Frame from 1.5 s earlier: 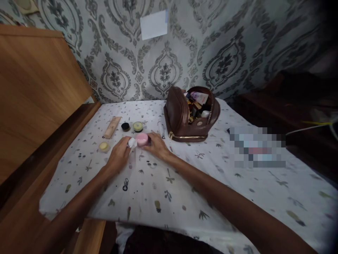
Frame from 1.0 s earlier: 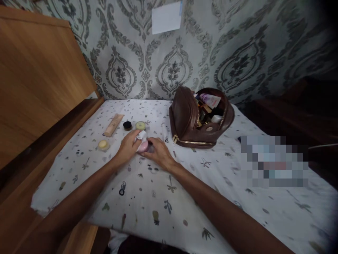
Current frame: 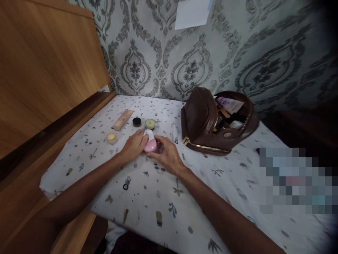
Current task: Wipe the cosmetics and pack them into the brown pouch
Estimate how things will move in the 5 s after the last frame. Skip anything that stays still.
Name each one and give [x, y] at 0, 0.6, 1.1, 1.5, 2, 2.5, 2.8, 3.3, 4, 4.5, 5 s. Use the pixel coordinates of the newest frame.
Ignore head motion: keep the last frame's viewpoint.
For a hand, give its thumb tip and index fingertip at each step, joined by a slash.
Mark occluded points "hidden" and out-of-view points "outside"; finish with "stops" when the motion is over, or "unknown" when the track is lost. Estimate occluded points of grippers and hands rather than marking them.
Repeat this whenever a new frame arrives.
pink round jar: [151, 146] [152, 144] [151, 153] [159, 147] [157, 138] [157, 141] [155, 140] [157, 140] [158, 137] [154, 140] [157, 141]
white wipe: [149, 134] [143, 135] [151, 140] [155, 145] [147, 138] [149, 141] [144, 146] [150, 140] stops
left hand: [147, 135]/[149, 138] [146, 132]/[143, 141] [152, 139]/[150, 140] [155, 146]/[162, 142] [147, 134]/[151, 129] [150, 138]/[157, 129] [147, 132]/[154, 131] [150, 138]/[155, 128] [156, 138]/[157, 132] [155, 144]/[156, 133] [157, 144]/[156, 127]
right hand: [147, 154]/[151, 139] [149, 149]/[153, 135] [146, 156]/[148, 143] [151, 150]/[152, 142] [152, 145]/[156, 135] [154, 145]/[158, 134] [158, 143]/[157, 132] [153, 145]/[155, 135] [153, 146]/[158, 130] [154, 148]/[155, 131] [159, 139]/[160, 143]

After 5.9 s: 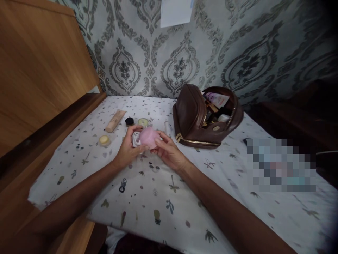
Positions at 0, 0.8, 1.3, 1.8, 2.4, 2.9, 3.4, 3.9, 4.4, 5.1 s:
pink round jar: [149, 138] [148, 150] [186, 143] [208, 137] [219, 105] [215, 109] [209, 112] stops
white wipe: [136, 139] hidden hidden hidden [192, 178] [192, 179] [195, 179] [195, 180] [194, 180] [197, 180]
left hand: [150, 144]/[142, 128] [142, 126]/[149, 134] unknown
right hand: [154, 140]/[152, 134] [150, 164]/[150, 139] [190, 154]/[191, 133] [215, 145]/[213, 119] [219, 110]/[218, 99] [219, 112]/[214, 107] [211, 108]/[208, 106] [211, 109]/[211, 107] [231, 128]/[223, 128] [214, 100]/[215, 100]

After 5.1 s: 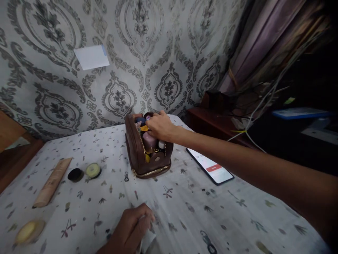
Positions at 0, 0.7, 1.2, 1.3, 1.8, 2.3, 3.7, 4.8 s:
white wipe: [149, 241] [138, 238] hidden hidden hidden hidden [94, 218] [101, 204]
jar with dark green lid: [93, 171] [93, 171] [93, 171] [93, 171] [95, 175] [98, 180] [103, 211] [108, 214]
left hand: [149, 214]/[153, 226] [140, 210]/[144, 222] [91, 176]/[94, 182] [77, 171]/[83, 175] [99, 171]/[100, 166] [98, 173]/[100, 175] [85, 193]/[105, 193] [89, 202]/[107, 202]
right hand: [148, 130]/[150, 128] [142, 132]/[146, 134] [107, 198]/[108, 192] [105, 202]/[106, 195] [107, 208]/[104, 206] [108, 207]/[105, 197] [102, 220]/[103, 202] [102, 230]/[101, 208]

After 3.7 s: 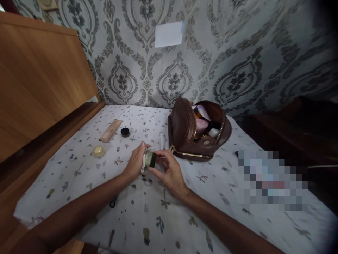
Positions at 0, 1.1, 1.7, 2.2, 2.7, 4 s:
white wipe: [144, 160] [153, 153] [153, 159] [151, 156] [153, 160] [149, 158]
jar with dark green lid: [151, 159] [153, 163] [162, 156] [157, 154] [159, 154] [161, 151]
left hand: [144, 140]/[151, 150] [150, 145]/[153, 155] [160, 161]/[162, 146] [160, 159]/[159, 145] [163, 164]/[160, 144] [157, 158]/[154, 153]
right hand: [149, 165]/[153, 153] [147, 171]/[150, 157] [155, 158]/[163, 152] [164, 152]/[160, 152] [158, 156]/[158, 152] [160, 155]/[167, 151]

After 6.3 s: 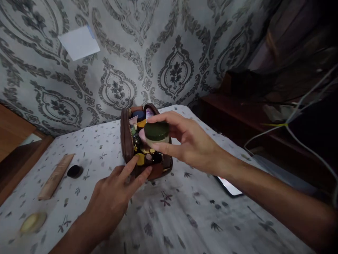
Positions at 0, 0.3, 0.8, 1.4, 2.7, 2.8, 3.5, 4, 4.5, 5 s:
white wipe: hidden hidden hidden hidden [137, 201] [136, 202] [135, 202] [102, 183] [80, 169] [107, 209]
jar with dark green lid: [156, 132] [142, 142] [140, 148] [141, 152] stops
small jar with black lid: [75, 171] [75, 171] [75, 171] [75, 171] [75, 171] [75, 171] [75, 171] [75, 171] [76, 169] [111, 199]
left hand: [116, 190]/[149, 167] [117, 189]/[150, 166] [118, 188]/[148, 167] [104, 199]/[130, 179] [119, 206]/[135, 196] [117, 206]/[135, 196] [118, 203]/[134, 194] [100, 196]/[116, 184] [76, 172]/[75, 169] [108, 206]/[107, 203]
right hand: [151, 144]/[146, 124] [141, 149]/[134, 142] [142, 155]/[140, 152] unknown

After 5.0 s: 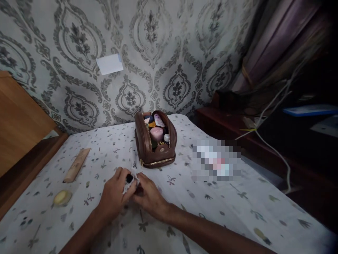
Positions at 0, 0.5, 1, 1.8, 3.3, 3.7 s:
white wipe: [130, 181] [126, 192] [121, 184] [140, 201] [128, 190] [124, 198]
small jar with black lid: [129, 179] [130, 199] [129, 186] [130, 190] [132, 189] [132, 184]
left hand: [132, 178]/[129, 178] [126, 179]/[125, 184] [125, 179]/[128, 179] [136, 198]/[134, 180] [135, 197]/[131, 178] [133, 188]/[130, 190]
right hand: [131, 194]/[132, 186] [124, 212]/[130, 195] [124, 201]/[126, 181] [126, 193]/[124, 191] [131, 188]/[131, 187] [128, 196]/[134, 181]

